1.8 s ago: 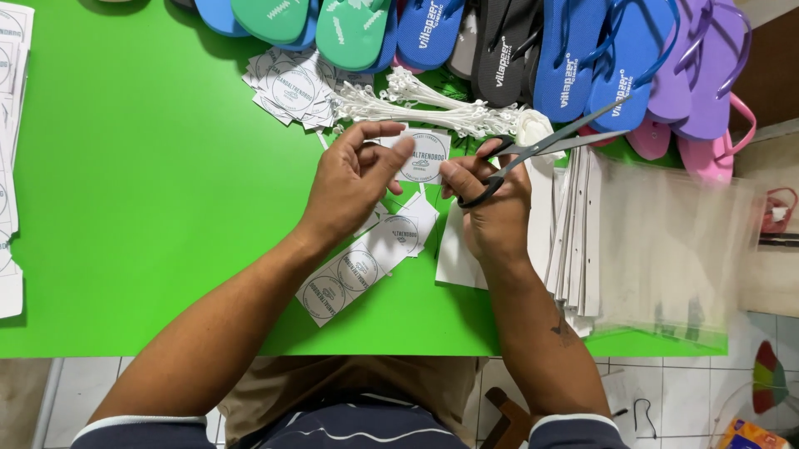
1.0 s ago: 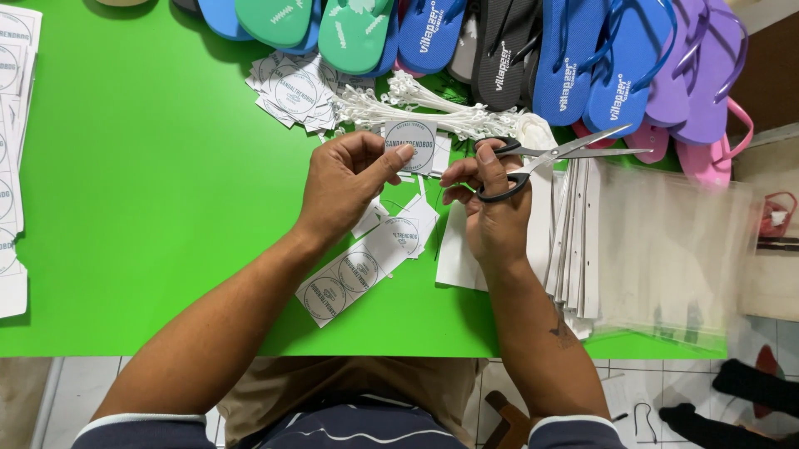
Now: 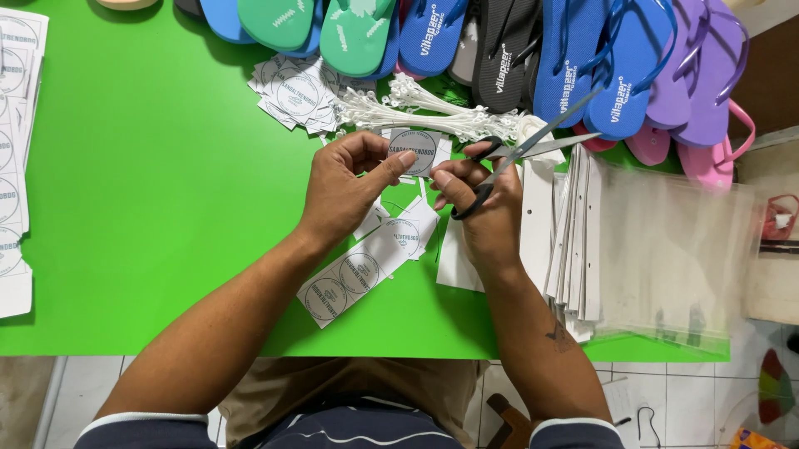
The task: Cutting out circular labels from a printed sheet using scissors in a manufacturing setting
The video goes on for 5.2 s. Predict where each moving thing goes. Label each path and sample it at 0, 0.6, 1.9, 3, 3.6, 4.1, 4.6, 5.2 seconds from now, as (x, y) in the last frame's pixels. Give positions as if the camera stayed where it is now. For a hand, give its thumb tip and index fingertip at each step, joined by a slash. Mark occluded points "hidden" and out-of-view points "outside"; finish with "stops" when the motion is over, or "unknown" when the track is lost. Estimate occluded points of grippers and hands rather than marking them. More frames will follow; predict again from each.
black-handled scissors: (517, 152) (519, 167) (511, 163) (487, 175) (512, 159) (533, 157) (559, 162) (459, 170)
square paper label with round logo: (413, 152) (301, 75) (303, 93) stops
paper label strip with blank end: (355, 273) (355, 273) (360, 278) (366, 156) (373, 154) (395, 146) (412, 149) (345, 88)
left hand: (410, 156)/(399, 155) (295, 76)/(284, 70) (381, 287)/(364, 227) (380, 118)/(367, 122) (377, 121)/(368, 126) (383, 123)/(377, 129) (417, 161)/(405, 163) (360, 104)/(359, 101)
right hand: (439, 174)/(467, 152) (446, 173)/(471, 158) (440, 167)/(469, 151) (407, 205)/(431, 166) (435, 176)/(453, 158) (456, 164)/(483, 148) (475, 156)/(508, 142) (464, 208)/(404, 205)

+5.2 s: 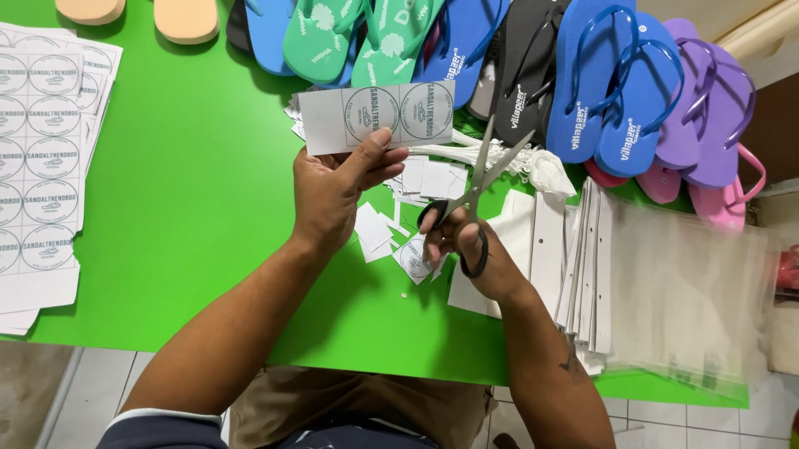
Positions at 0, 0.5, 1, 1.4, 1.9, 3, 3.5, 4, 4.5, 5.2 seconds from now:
black-handled scissors: (473, 195) (427, 218) (428, 213) (429, 213) (430, 212) (428, 211) (427, 210) (427, 207) stops
paper label strip with blank end: (376, 117) (397, 136) (409, 150) (411, 151) (412, 153) (410, 151) (407, 151) (404, 149) (403, 149) (411, 156)
left hand: (386, 131)/(385, 129) (406, 152)/(400, 139) (418, 167)/(413, 154) (420, 168)/(414, 154) (421, 169)/(414, 156) (418, 167)/(414, 155) (418, 167)/(412, 154) (415, 167)/(411, 157) (416, 166)/(413, 158) (424, 174)/(421, 165)
right hand: (476, 229)/(420, 225) (408, 261)/(400, 262) (405, 248)/(408, 260) (408, 247)/(414, 261) (409, 245)/(416, 261) (408, 240)/(421, 261) (406, 239)/(418, 262) (403, 239)/(414, 261) (404, 240)/(416, 261) (409, 237)/(420, 259)

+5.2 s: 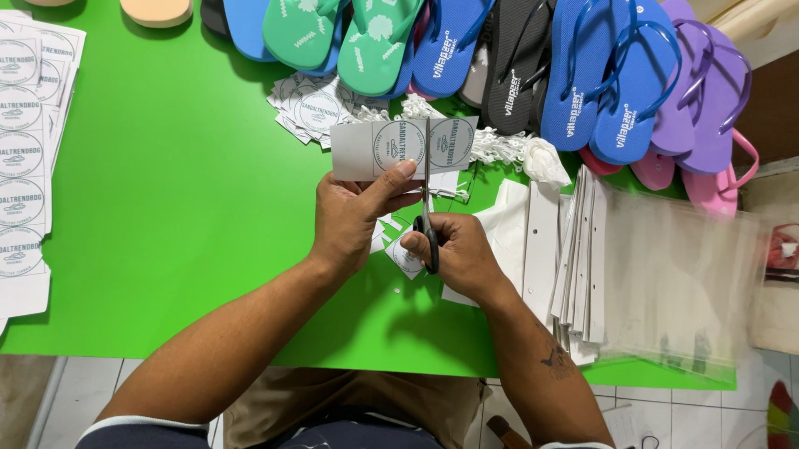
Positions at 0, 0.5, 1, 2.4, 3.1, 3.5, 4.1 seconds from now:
black-handled scissors: (426, 200) (426, 198) (517, 168) (543, 171) (547, 177) (540, 186) (545, 180)
paper label strip with blank end: (402, 148) (381, 151) (397, 158) (384, 240) stops
square paper label with round logo: (452, 143) (442, 149) (438, 177) (441, 161) (455, 180) (448, 165) (437, 177)
left hand: (416, 167)/(412, 157) (413, 167)/(409, 160) (400, 189)/(384, 198) (421, 169)/(422, 173) (447, 193)/(432, 185) (438, 182)/(425, 189) (434, 180)/(424, 185)
right hand: (401, 233)/(413, 254) (399, 229)/(412, 255) (493, 164)/(475, 205) (494, 167)/(483, 164) (474, 179)/(506, 174) (455, 191)/(496, 175) (456, 190)/(493, 175)

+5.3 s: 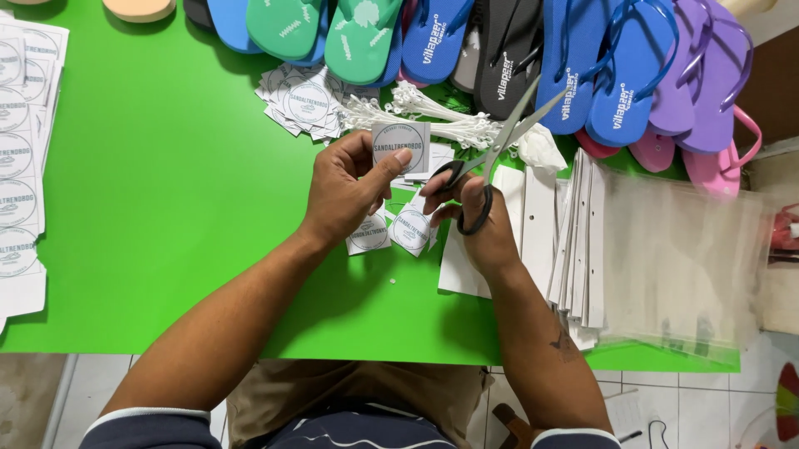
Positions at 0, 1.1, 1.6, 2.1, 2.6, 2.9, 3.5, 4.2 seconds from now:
black-handled scissors: (494, 150) (413, 200) (412, 199) (413, 199) (413, 198) (413, 197) (413, 194) (405, 196)
square paper label with round logo: (401, 147) (380, 133) (381, 134) (381, 134) (380, 134) (378, 133) (375, 133) (364, 139)
left hand: (408, 153)/(396, 165) (385, 137)/(377, 150) (385, 139)/(377, 150) (385, 140)/(378, 152) (387, 139)/(378, 151) (386, 137)/(377, 148) (386, 134)/(376, 146) (375, 124)/(372, 138)
right hand: (473, 175)/(426, 186) (398, 224)/(401, 252) (398, 225)/(404, 253) (398, 225)/(404, 254) (397, 224)/(404, 253) (396, 224)/(405, 253) (394, 227)/(408, 256) (386, 229)/(404, 257)

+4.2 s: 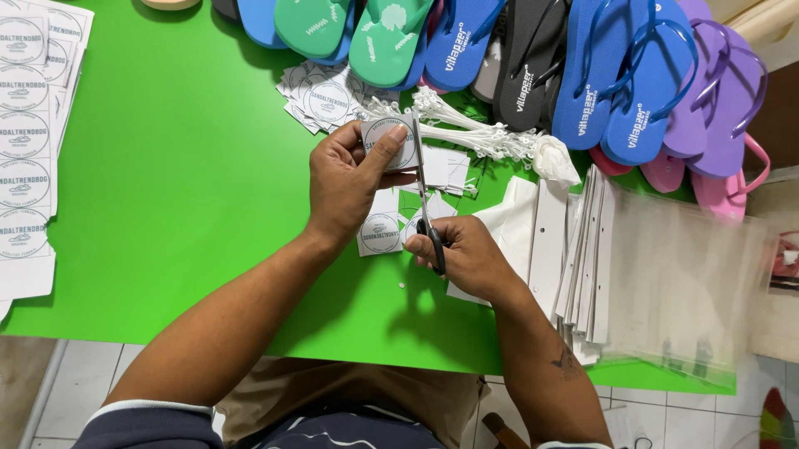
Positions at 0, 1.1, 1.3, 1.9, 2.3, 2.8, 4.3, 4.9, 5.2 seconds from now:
black-handled scissors: (423, 202) (422, 202) (421, 202) (428, 198) (456, 181) (469, 178) (517, 163) (522, 162) (528, 160)
square paper label with round logo: (388, 143) (387, 145) (386, 147) (390, 149) (391, 150) (391, 150) (442, 180) (335, 98) (339, 102)
left hand: (401, 129)/(396, 142) (399, 127)/(396, 140) (400, 133)/(396, 143) (405, 135)/(402, 145) (335, 105)/(408, 122) (364, 118)/(407, 117) (439, 184)/(430, 177) (333, 101)/(315, 113) (342, 113)/(311, 96)
right hand: (403, 235)/(418, 263) (402, 235)/(418, 262) (402, 235)/(417, 262) (406, 229)/(419, 260) (431, 205)/(428, 242) (446, 194)/(438, 234) (453, 190)/(486, 179) (470, 188)/(497, 179) (476, 181)/(502, 177)

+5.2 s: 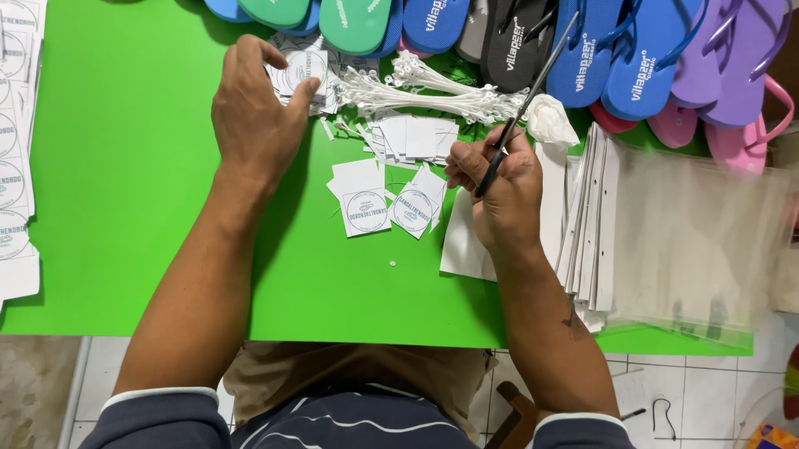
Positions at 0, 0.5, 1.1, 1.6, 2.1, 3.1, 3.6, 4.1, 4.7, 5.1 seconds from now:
black-handled scissors: (514, 121) (517, 117) (510, 118) (510, 120) (482, 132) (535, 150) (519, 134) (414, 179) stops
paper label strip with blank end: (361, 197) (368, 198) (370, 180) (414, 133) (408, 129) (419, 148) (386, 91) (319, 40) (376, 92) (380, 94)
left hand: (317, 86)/(279, 70) (360, 229)/(348, 171) (375, 187)/(365, 160) (399, 130)/(402, 133) (407, 139)/(395, 121) (415, 152)/(411, 152) (379, 104)/(375, 117) (332, 66)/(328, 86) (383, 106)/(377, 118) (385, 111)/(378, 122)
right hand: (460, 149)/(488, 142) (459, 144)/(490, 138) (454, 146)/(485, 139) (460, 144)/(489, 137) (437, 159)/(471, 144) (452, 151)/(486, 135) (488, 149)/(441, 152) (394, 215)/(403, 225) (399, 217)/(404, 234) (399, 213)/(405, 233)

